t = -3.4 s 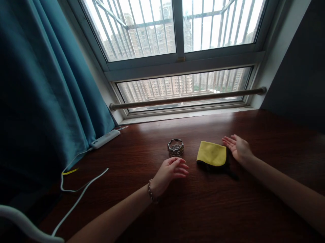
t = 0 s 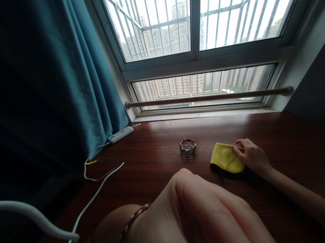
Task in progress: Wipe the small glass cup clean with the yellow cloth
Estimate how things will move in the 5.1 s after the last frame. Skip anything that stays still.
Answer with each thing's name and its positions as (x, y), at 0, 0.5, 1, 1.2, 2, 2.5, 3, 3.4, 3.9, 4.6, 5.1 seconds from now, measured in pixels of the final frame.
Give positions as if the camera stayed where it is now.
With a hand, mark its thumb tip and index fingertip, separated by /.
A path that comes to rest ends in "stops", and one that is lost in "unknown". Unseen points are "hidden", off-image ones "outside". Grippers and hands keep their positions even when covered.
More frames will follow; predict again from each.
small clear glass cup: (188, 148) (188, 148) (188, 148) (189, 148) (221, 153) (224, 160) (223, 158) (220, 158) (217, 159) (216, 159) (215, 156)
yellow cloth with black trim: (227, 159) (224, 149) (230, 149) (229, 149) (237, 155) (229, 165) (233, 161) (227, 170) (228, 169) (225, 168) (230, 167)
right hand: (234, 147)/(237, 145) (228, 150)/(226, 146) (238, 140)/(235, 138) (237, 141)/(232, 138) (223, 157)/(221, 153) (223, 160)/(222, 163) (225, 157)/(225, 163) (221, 162)/(222, 162) (222, 158)/(223, 163) (219, 162)/(221, 165) (224, 155)/(222, 162)

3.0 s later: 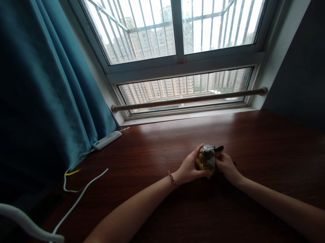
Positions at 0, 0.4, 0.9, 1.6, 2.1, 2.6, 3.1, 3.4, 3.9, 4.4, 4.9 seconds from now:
small clear glass cup: (207, 157) (205, 157) (202, 158) (201, 158) (200, 156) (202, 159) (200, 153) (202, 158) (203, 155) (206, 157) (200, 154)
yellow cloth with black trim: (213, 159) (210, 168) (210, 167) (208, 167) (212, 166) (208, 172) (208, 168) (208, 172) (210, 170) (210, 171) (207, 171)
left hand: (210, 174)/(203, 144) (208, 171)/(206, 150) (207, 170)/(204, 147) (198, 153)/(205, 150) (206, 175)/(201, 144) (203, 162)/(208, 154) (203, 161)/(203, 150) (201, 158)/(208, 154) (206, 168)/(206, 150) (207, 173)/(209, 153) (191, 146)/(204, 153)
right hand: (209, 155)/(210, 162) (206, 160)/(208, 160) (206, 157)/(209, 161) (204, 161)/(207, 163) (208, 154)/(208, 161) (204, 162)/(206, 163) (208, 154)/(206, 157) (205, 161)/(207, 164) (208, 154)/(207, 159) (209, 155)/(210, 162) (207, 158)/(209, 165)

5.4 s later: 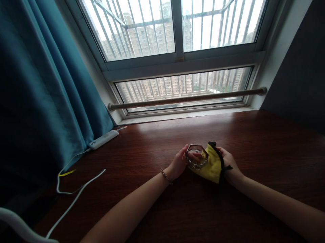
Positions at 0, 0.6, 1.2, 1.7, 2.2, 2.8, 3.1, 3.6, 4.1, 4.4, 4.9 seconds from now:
small clear glass cup: (197, 156) (199, 160) (196, 156) (196, 157) (197, 155) (193, 150) (202, 153) (193, 159) (196, 154) (196, 157) (196, 164)
yellow cloth with black trim: (211, 165) (209, 166) (203, 159) (203, 163) (204, 157) (209, 159) (211, 162) (209, 156) (208, 153) (210, 158) (209, 159)
left hand: (188, 145)/(200, 162) (207, 167)/(203, 159) (193, 151)/(198, 156) (196, 152)/(195, 161) (197, 153)/(197, 160) (185, 144)/(197, 148) (193, 150)/(197, 144) (192, 151)/(202, 152) (187, 144)/(201, 148) (186, 145)/(202, 152) (190, 148)/(196, 151)
right hand: (210, 154)/(210, 150) (210, 154)/(207, 156) (202, 183)/(193, 162) (200, 179)/(199, 172) (197, 182)/(196, 162) (202, 167)/(206, 146) (209, 160)/(212, 144) (205, 172)/(197, 157) (206, 165)/(208, 146) (208, 162)/(206, 150) (210, 165)/(205, 152)

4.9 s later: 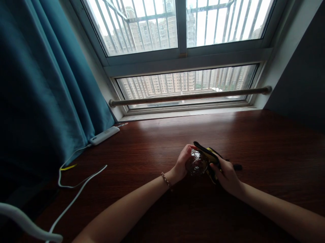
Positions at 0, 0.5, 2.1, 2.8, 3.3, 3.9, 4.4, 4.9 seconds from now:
small clear glass cup: (196, 163) (194, 165) (190, 153) (184, 150) (186, 153) (186, 150) (192, 163) (192, 154)
yellow cloth with black trim: (210, 158) (209, 156) (206, 156) (205, 155) (205, 154) (205, 159) (206, 155) (204, 160)
left hand: (191, 147)/(196, 150) (186, 145)/(194, 149) (190, 146)/(195, 144) (176, 143)/(187, 144) (182, 144)/(192, 147) (179, 142)/(189, 146) (191, 146)/(199, 152) (192, 147)/(198, 156)
right hand: (211, 164)/(206, 151) (206, 171)/(200, 154) (199, 179)/(193, 159) (206, 169)/(196, 154) (206, 169)/(194, 155) (204, 177)/(190, 169) (208, 171)/(197, 157) (205, 184)/(188, 179)

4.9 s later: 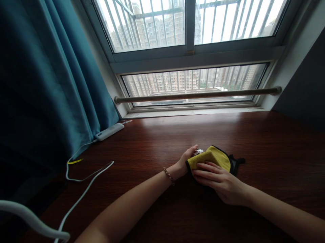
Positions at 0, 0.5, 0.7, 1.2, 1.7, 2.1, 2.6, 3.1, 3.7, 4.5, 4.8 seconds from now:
small clear glass cup: (198, 153) (196, 162) (196, 157) (194, 152) (198, 153) (195, 154) (191, 148) (196, 146) (203, 153) (199, 151) (202, 154)
yellow cloth with black trim: (211, 160) (213, 155) (213, 153) (214, 157) (214, 159) (213, 156) (213, 157) (212, 155) (215, 154) (216, 154) (218, 157)
left hand: (198, 147)/(205, 156) (196, 146)/(205, 151) (193, 143)/(203, 150) (188, 142)/(198, 147) (193, 143)/(201, 153) (193, 144)/(202, 153) (183, 141)/(193, 142) (190, 140)/(200, 143) (199, 149)/(208, 150) (195, 144)/(208, 148) (203, 149)/(210, 149)
right hand: (212, 185)/(194, 178) (214, 171)/(203, 157) (215, 170)/(205, 156) (214, 177)/(202, 164) (212, 180)/(199, 167) (213, 171)/(204, 155) (212, 176)/(202, 161) (210, 167)/(209, 149) (213, 161)/(214, 144) (212, 171)/(205, 156) (207, 174)/(204, 156)

